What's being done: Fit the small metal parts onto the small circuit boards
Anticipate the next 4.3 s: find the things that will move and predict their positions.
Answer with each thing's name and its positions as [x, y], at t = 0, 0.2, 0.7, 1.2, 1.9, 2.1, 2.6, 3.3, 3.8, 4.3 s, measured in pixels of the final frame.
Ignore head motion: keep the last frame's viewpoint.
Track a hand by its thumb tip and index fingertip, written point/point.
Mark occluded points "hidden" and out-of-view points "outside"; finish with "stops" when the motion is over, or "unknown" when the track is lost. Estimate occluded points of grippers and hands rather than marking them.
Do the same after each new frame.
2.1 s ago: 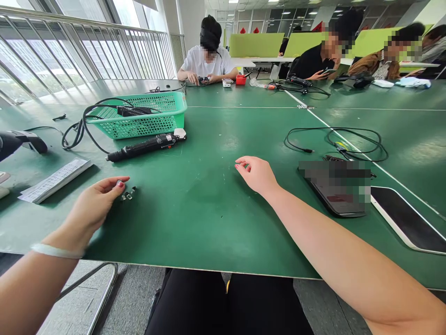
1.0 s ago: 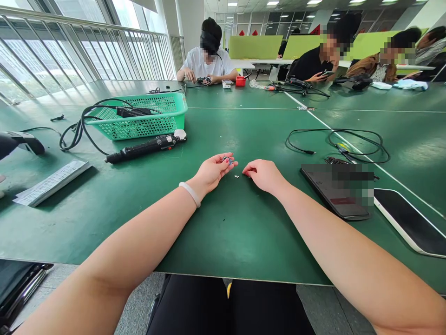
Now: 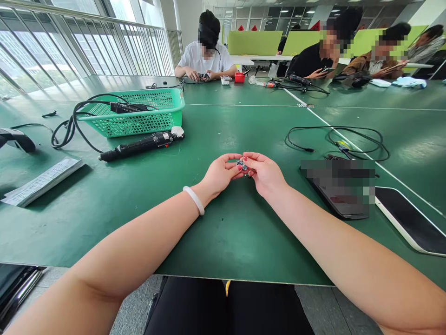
small blue circuit board: [242, 166] [241, 164] [238, 166] [237, 165] [237, 164] [237, 165] [237, 163] [230, 161] [231, 164] [233, 165]
left hand: [244, 166]/[243, 159] [245, 167]/[242, 157] [243, 170]/[241, 160] [238, 170]/[240, 162] [240, 173]/[242, 161] [239, 173]/[242, 161] [240, 168]/[239, 159] [236, 165]/[235, 159] [237, 166]/[231, 162] [236, 169]/[235, 161]
right hand: [243, 158]/[243, 156] [242, 158]/[241, 155] [244, 163]/[239, 164] [241, 162]/[242, 166] [240, 162]/[243, 166] [240, 162]/[242, 166] [239, 161]/[240, 165] [245, 172]/[247, 178] [247, 177]/[249, 180] [249, 168]/[249, 173]

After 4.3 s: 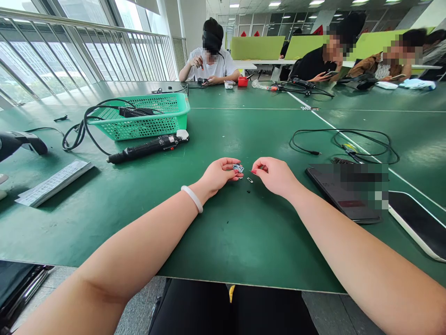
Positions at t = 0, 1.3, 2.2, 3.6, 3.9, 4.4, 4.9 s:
left hand: [242, 171]/[240, 164] [247, 175]/[242, 167] [234, 166]/[230, 161] [246, 174]/[240, 168] [237, 166]/[234, 162] [243, 173]/[238, 166] [243, 173]/[238, 167]
right hand: [254, 170]/[254, 175] [250, 167]/[252, 171] [243, 177]/[240, 178] [247, 166]/[243, 164] [250, 174]/[250, 173] [253, 176]/[250, 181] [251, 173]/[247, 177]

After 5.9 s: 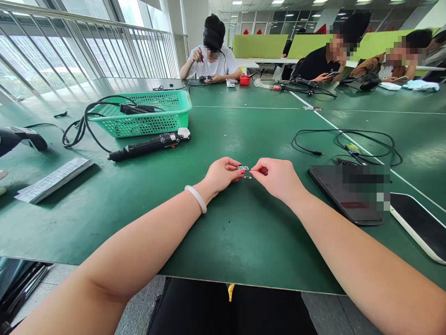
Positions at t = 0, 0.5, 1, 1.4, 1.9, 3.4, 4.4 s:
right hand: [253, 172]/[254, 177] [252, 170]/[255, 178] [253, 168]/[250, 169] [252, 168]/[249, 169] [252, 166]/[246, 167] [250, 181]/[246, 183] [254, 172]/[253, 178]

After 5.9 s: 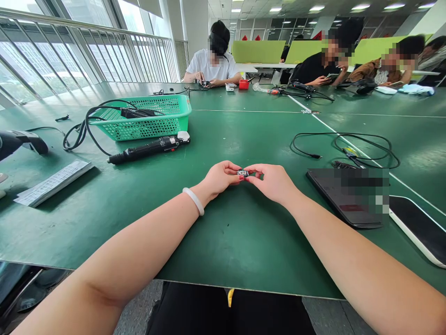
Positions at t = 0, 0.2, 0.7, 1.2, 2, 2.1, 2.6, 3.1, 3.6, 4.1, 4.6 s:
small blue circuit board: [242, 173] [242, 172] [243, 173] [242, 172] [239, 167] [239, 167] [239, 167] [233, 168] [149, 182] [127, 193] [120, 190]
left hand: [247, 178]/[240, 171] [247, 177]/[241, 170] [243, 172]/[241, 169] [246, 178]/[241, 170] [240, 173]/[236, 166] [240, 172]/[236, 165] [241, 172]/[238, 165] [238, 169]/[237, 165] [154, 184]/[158, 182] [126, 194]/[128, 189] [129, 192]/[129, 184]
right hand: [248, 177]/[244, 172] [247, 176]/[243, 174] [247, 176]/[242, 174] [247, 175]/[243, 173] [243, 171]/[239, 167] [243, 171]/[239, 167] [243, 170]/[240, 168] [235, 173]/[239, 175] [244, 169]/[243, 164] stops

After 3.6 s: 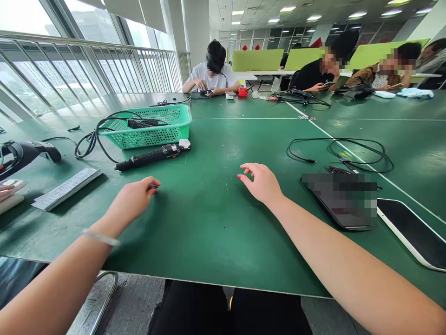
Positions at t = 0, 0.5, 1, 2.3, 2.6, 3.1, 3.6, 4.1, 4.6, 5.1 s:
small blue circuit board: [153, 187] [133, 197] [127, 195] [228, 175] [235, 176] [229, 166] [202, 158] [230, 171] [238, 176] [235, 174]
left hand: [157, 189]/[161, 187] [131, 199]/[134, 194] [134, 196]/[135, 189] [227, 171]/[232, 168] [235, 180]/[241, 171] [224, 166]/[227, 162] [199, 160]/[201, 154] [228, 171]/[234, 166] [240, 181]/[245, 171] [240, 179]/[243, 170]
right hand: [240, 175]/[240, 170] [241, 175]/[240, 170] [242, 175]/[239, 170] [239, 182]/[235, 186] [247, 172]/[244, 173] [241, 172]/[243, 172] [252, 161]/[248, 167] [247, 166]/[245, 168] [243, 172]/[240, 174] [242, 176]/[238, 176]

